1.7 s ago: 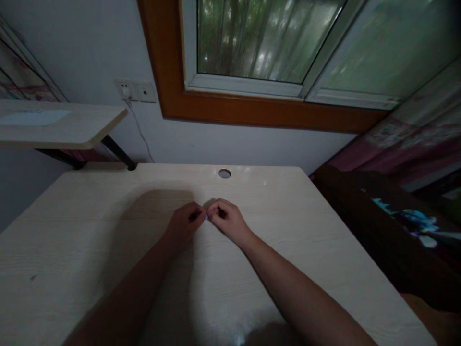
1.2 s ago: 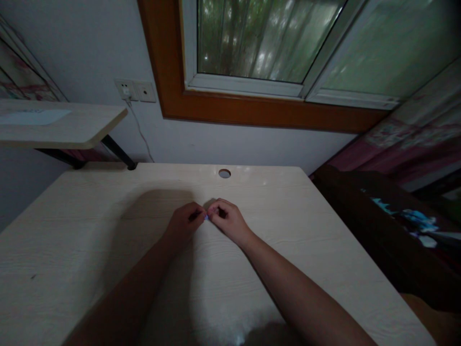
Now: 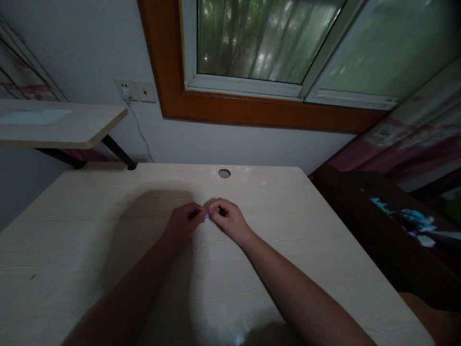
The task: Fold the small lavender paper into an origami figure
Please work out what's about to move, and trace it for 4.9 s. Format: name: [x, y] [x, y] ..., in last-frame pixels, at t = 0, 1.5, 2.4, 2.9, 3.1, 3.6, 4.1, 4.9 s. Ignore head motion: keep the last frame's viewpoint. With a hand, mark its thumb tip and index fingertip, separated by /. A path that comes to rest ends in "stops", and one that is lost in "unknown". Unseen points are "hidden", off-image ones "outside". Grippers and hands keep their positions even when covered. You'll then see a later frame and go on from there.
small folded lavender paper: [207, 216] [207, 214] [207, 209] [211, 207] [213, 207] [211, 207] [209, 210] [203, 203]
left hand: [205, 212]/[205, 216] [205, 211]/[204, 215] [203, 208]/[203, 212] [205, 211]/[205, 217] [206, 212]/[206, 218] [204, 207]/[203, 213] [206, 211]/[205, 216] [200, 203]/[200, 204]
right hand: [211, 213]/[208, 213] [210, 210]/[209, 211] [211, 207]/[210, 208] [216, 200]/[215, 202] [218, 199]/[217, 202] [217, 199]/[215, 202] [218, 198]/[216, 206] [211, 205]/[208, 211]

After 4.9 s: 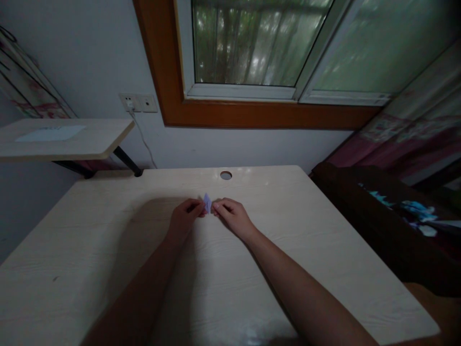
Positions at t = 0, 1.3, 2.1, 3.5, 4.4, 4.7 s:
left hand: [205, 204]/[204, 206] [208, 208]/[206, 202] [211, 215]/[210, 208] stops

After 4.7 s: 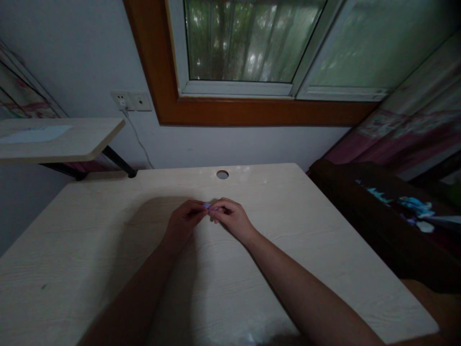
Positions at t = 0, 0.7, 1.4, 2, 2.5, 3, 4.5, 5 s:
small folded lavender paper: [207, 206] [206, 207] [205, 208] [206, 208] [208, 208] [207, 213] [209, 236] [211, 238]
left hand: [206, 213]/[206, 211] [203, 210]/[206, 207] [203, 208]/[199, 195] [206, 212]/[201, 198] [207, 213]/[204, 207] [206, 214]/[205, 211] [205, 235]/[208, 231] [205, 237]/[211, 236]
right hand: [210, 212]/[209, 211] [211, 212]/[209, 212] [210, 213]/[207, 213] [211, 210]/[212, 210] [211, 211]/[212, 203] [211, 209]/[214, 208] [217, 236]/[215, 233] [219, 233]/[216, 230]

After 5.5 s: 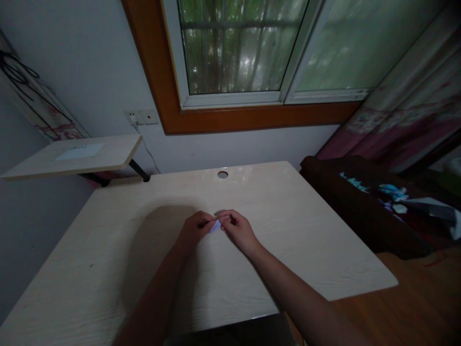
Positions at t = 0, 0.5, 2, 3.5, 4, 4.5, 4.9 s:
small folded lavender paper: [215, 226] [214, 224] [203, 204] stops
left hand: [214, 223]/[214, 226] [213, 224]/[211, 226] [200, 207]/[200, 210] [201, 206]/[200, 210] [197, 206]/[196, 199] [200, 207]/[202, 203] [200, 208]/[202, 203]
right hand: [221, 220]/[219, 217] [215, 216]/[213, 211] [205, 211]/[203, 214] stops

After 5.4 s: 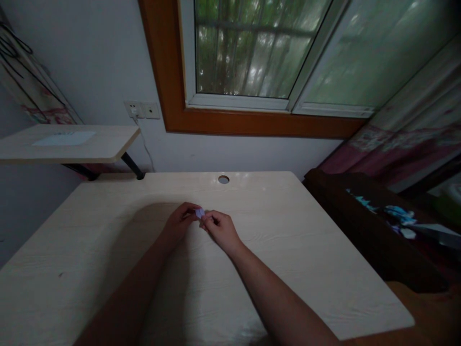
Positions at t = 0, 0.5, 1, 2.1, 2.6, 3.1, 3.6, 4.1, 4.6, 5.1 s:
right hand: [203, 217]/[201, 223] [203, 218]/[201, 223] [206, 213]/[204, 222] [201, 218]/[199, 214] [203, 216]/[201, 216] [205, 213]/[204, 211] [206, 212]/[208, 205] stops

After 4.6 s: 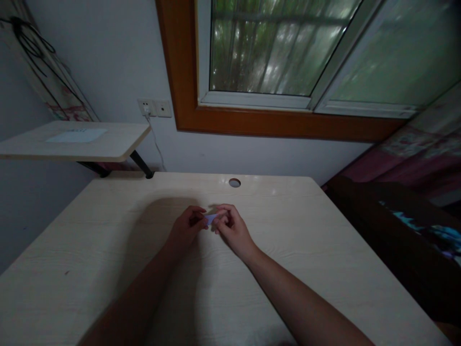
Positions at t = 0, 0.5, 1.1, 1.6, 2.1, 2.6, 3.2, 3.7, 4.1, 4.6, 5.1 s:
small folded lavender paper: [210, 219] [212, 218] [213, 210] [216, 210] stops
left hand: [208, 220]/[205, 212] [207, 218]/[205, 211] [209, 217]/[209, 206] [214, 216]/[215, 213] [212, 217]/[212, 216] [213, 217]/[212, 219] [212, 217]/[209, 213] [214, 219]/[212, 219] [215, 220]/[211, 218] [216, 220]/[210, 218] [213, 214]/[207, 208]
right hand: [215, 220]/[217, 209] [217, 219]/[215, 212] [221, 215]/[219, 214] [222, 216]/[220, 214] [218, 219]/[216, 217] [220, 217]/[217, 219] [218, 218]/[217, 219] [219, 217]/[219, 217] [219, 218]/[221, 211] [221, 217]/[223, 207] [221, 214]/[221, 212]

